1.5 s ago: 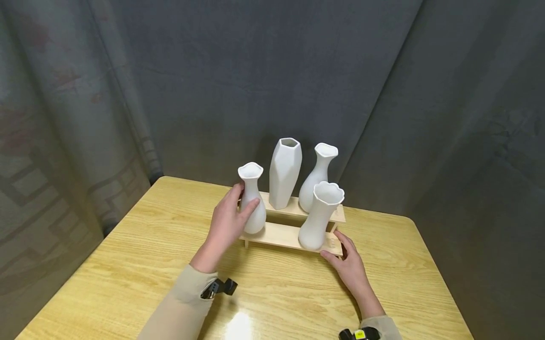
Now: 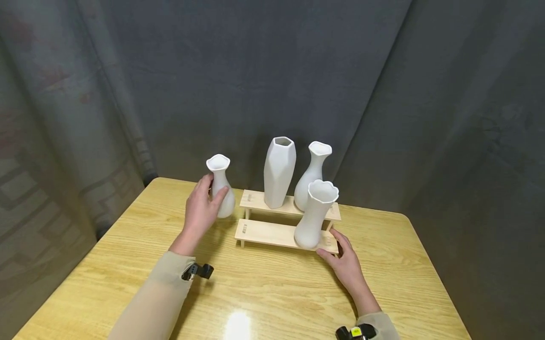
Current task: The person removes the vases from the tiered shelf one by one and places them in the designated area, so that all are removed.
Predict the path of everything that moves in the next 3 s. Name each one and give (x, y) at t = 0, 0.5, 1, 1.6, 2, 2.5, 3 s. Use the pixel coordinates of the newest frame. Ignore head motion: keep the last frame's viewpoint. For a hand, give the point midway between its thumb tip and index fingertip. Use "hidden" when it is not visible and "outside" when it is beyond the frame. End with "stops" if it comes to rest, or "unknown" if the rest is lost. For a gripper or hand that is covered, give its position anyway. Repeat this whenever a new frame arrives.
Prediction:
left hand: (223, 182) (224, 183) (226, 185) (225, 184) (225, 184) (216, 180) (249, 184)

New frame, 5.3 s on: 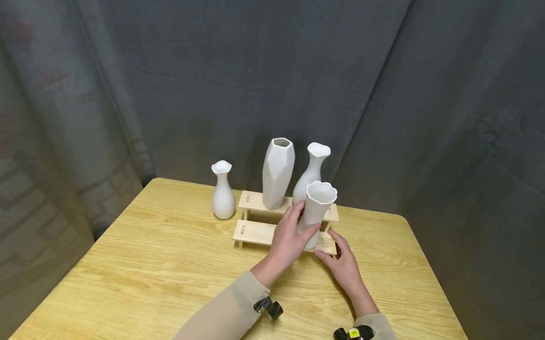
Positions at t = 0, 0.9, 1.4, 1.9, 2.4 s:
white vase with wide scalloped rim: (313, 216) (309, 216) (289, 214) (260, 211) (230, 205)
left hand: (316, 214) (312, 214) (291, 213) (262, 211) (231, 205)

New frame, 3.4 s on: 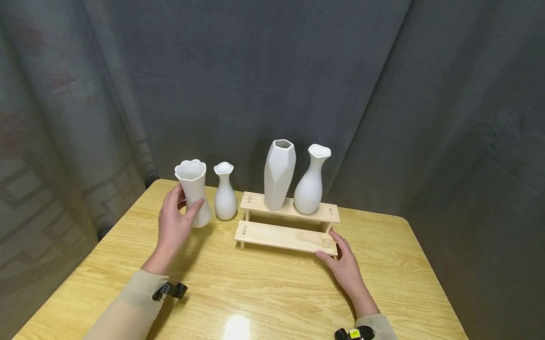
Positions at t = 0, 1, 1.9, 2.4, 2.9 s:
left hand: (194, 193) (185, 185) (188, 186) (187, 186) (179, 179)

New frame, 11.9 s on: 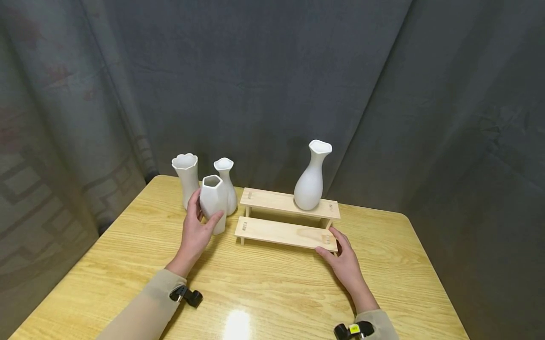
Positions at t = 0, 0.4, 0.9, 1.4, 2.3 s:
left hand: (213, 201) (212, 200) (211, 199) (205, 190) (231, 177)

